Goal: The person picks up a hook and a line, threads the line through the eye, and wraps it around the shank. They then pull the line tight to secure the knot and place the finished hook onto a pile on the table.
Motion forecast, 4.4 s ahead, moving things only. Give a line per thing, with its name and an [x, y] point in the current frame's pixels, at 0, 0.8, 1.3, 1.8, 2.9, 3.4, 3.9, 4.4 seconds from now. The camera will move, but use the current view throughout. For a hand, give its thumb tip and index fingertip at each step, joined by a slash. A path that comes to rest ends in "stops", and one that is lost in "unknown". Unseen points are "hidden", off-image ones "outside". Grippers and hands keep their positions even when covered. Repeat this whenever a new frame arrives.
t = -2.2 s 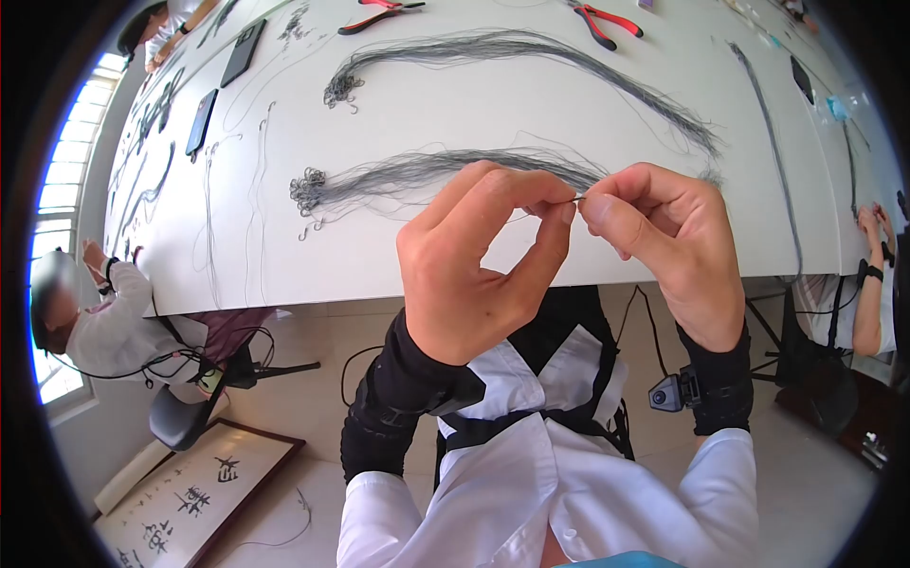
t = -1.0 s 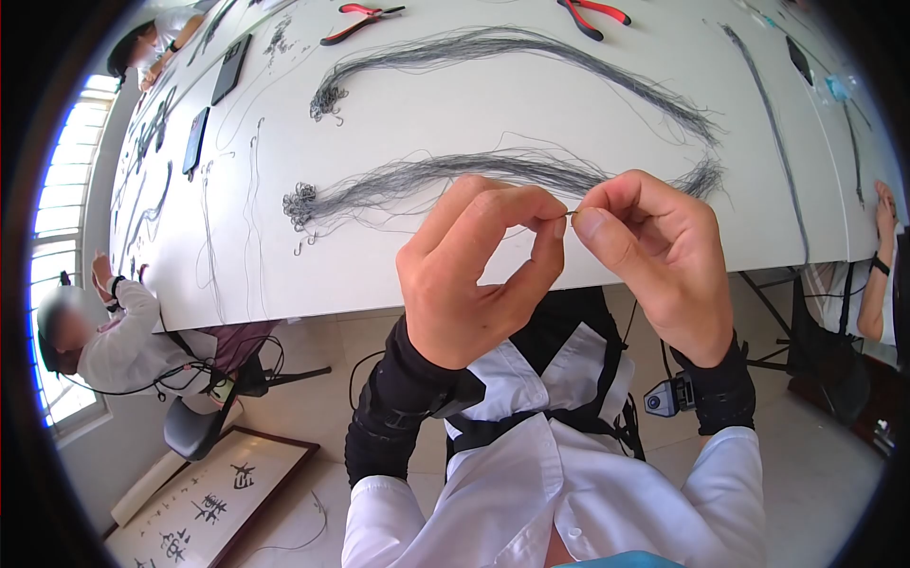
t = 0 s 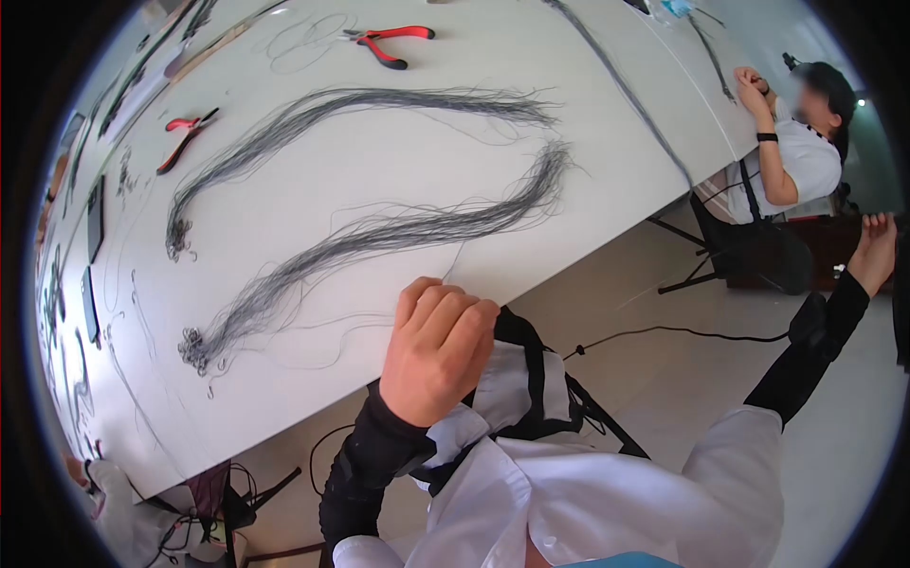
fishing hook with line: [867, 216] outside hidden hidden hidden hidden hidden hidden
fishing hook with line: [212, 390] [212, 390] [212, 390] [210, 392] [271, 405] [295, 367] [304, 362] [312, 363]
left hand: [477, 320]/[493, 311] [440, 307]/[439, 266] [417, 341]/[401, 319] [225, 476]/[215, 473] [277, 434]/[251, 424] [283, 397]/[265, 402] [290, 387]/[274, 385] [295, 383]/[278, 380]
right hand: [886, 212]/[879, 207] outside [373, 107]/[378, 104] [234, 428]/[204, 410] [241, 423]/[261, 421] [271, 390]/[262, 363] [284, 383]/[295, 365] [290, 378]/[308, 379]

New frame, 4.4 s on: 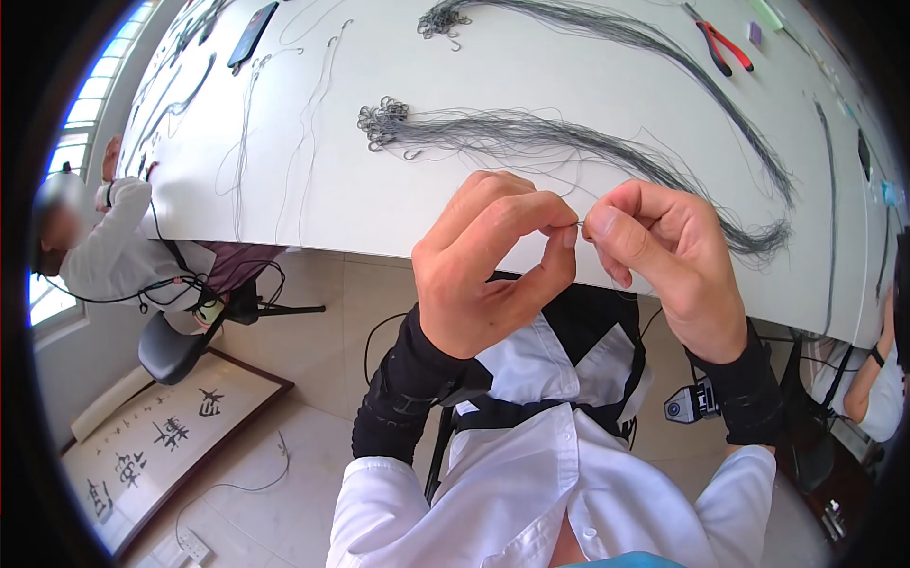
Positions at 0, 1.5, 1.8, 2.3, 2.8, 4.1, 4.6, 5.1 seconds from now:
fishing hook with line: [582, 224] hidden hidden [833, 116] hidden hidden hidden hidden
left hand: [547, 227]/[557, 211] [601, 273]/[625, 261] [622, 247]/[653, 218] [631, 260]/[655, 220] [635, 259]/[655, 216] [363, 171]/[361, 158] [351, 168]/[350, 156] [356, 165]/[355, 154]

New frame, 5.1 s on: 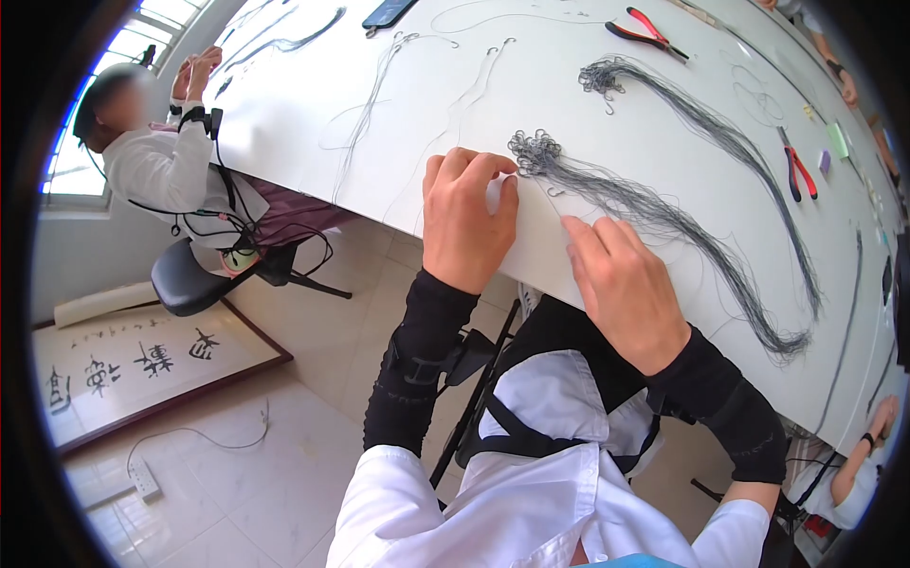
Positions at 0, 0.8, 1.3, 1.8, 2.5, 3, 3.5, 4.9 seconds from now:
fishing hook with line: hidden hidden hidden [515, 178] [536, 203] [611, 231] [707, 299] [730, 326]
left hand: [508, 182]/[511, 171] [508, 162]/[512, 145] [487, 195]/[507, 178] [476, 190]/[496, 175] [520, 229]/[531, 227] [608, 241]/[605, 245] [688, 305]/[702, 289] [701, 316]/[727, 313]
right hand: [589, 259]/[575, 224] [570, 122]/[575, 128] [544, 166]/[542, 161] [537, 185]/[540, 180] [550, 200]/[558, 193] [649, 252]/[642, 231] [723, 308]/[723, 302] [741, 335]/[734, 329]

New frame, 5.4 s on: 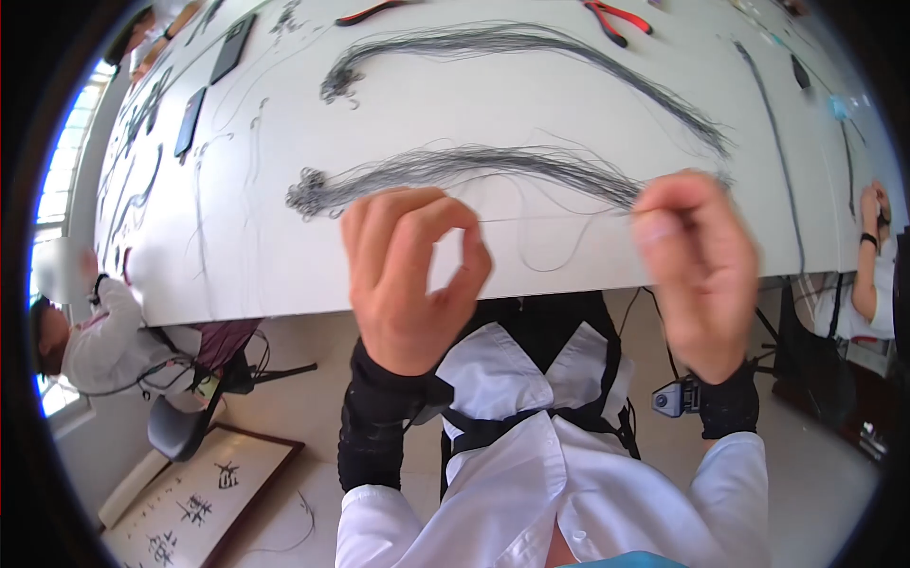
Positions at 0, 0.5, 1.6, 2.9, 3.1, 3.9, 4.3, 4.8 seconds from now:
fishing hook with line: hidden hidden hidden hidden hidden [401, 213] [436, 225] [452, 228]
left hand: [456, 230]/[462, 217] [443, 229]/[449, 214] [468, 228]/[470, 194] [278, 263]/[271, 250] [276, 268]/[267, 255] [391, 228]/[374, 218] [425, 233]/[412, 223] [428, 233]/[427, 219]

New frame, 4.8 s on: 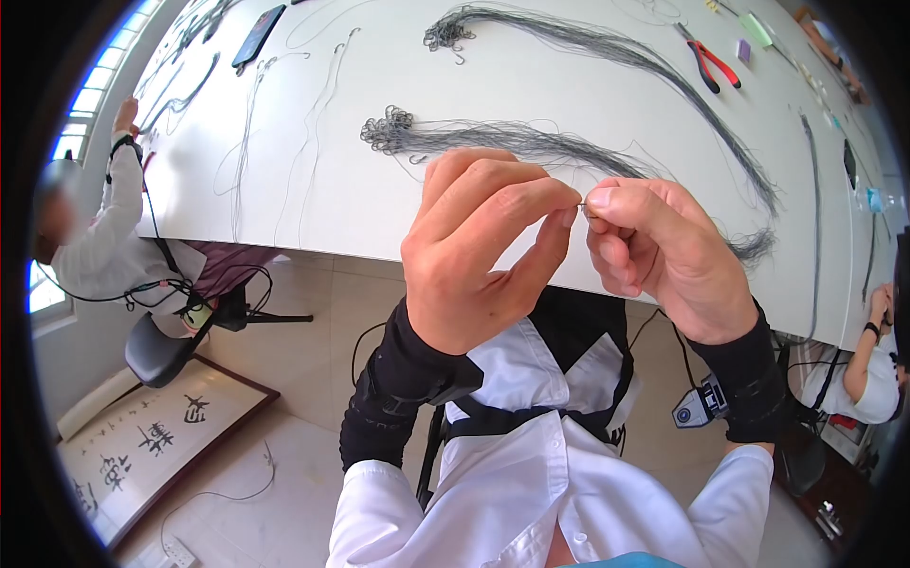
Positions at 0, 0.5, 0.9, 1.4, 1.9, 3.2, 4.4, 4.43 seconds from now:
fishing hook with line: [584, 207] [580, 209] [861, 239] hidden [838, 143] hidden hidden hidden
fishing hook with line: hidden hidden hidden hidden hidden hidden [741, 66] [724, 84]
left hand: [545, 205]/[562, 190] [546, 219]/[558, 199] [520, 188]/[533, 170] [524, 199]/[553, 168] [518, 199]/[543, 171] [356, 234]/[349, 216] [428, 159]/[426, 120] [453, 162]/[453, 119]
right hand: [604, 192]/[600, 242] [597, 203]/[588, 233] [896, 251]/[885, 235] unknown

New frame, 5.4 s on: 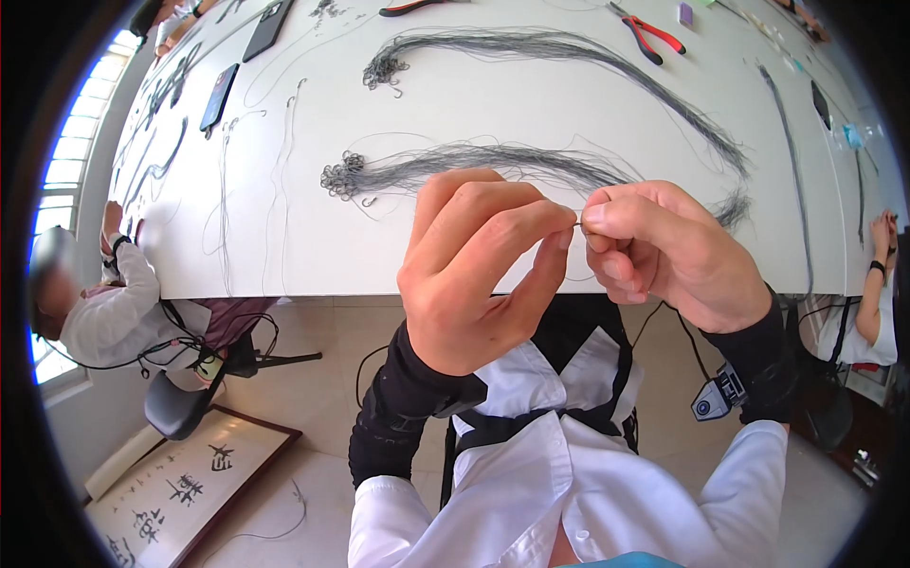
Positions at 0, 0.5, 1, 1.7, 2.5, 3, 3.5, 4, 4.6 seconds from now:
fishing hook with line: [580, 226] [573, 230] [564, 232] [561, 225] [561, 223] [563, 221] hidden [869, 139] [773, 77]
left hand: [543, 225]/[560, 212] [542, 231]/[556, 220] [539, 242]/[544, 229] [536, 236]/[536, 224] [527, 232]/[538, 219] [528, 230]/[536, 218] [492, 237]/[503, 225] [499, 240]/[514, 226] [484, 245]/[506, 212]
right hand: [593, 208]/[614, 255] [589, 220]/[591, 256] [577, 228]/[581, 243] [578, 230]/[584, 229] stops

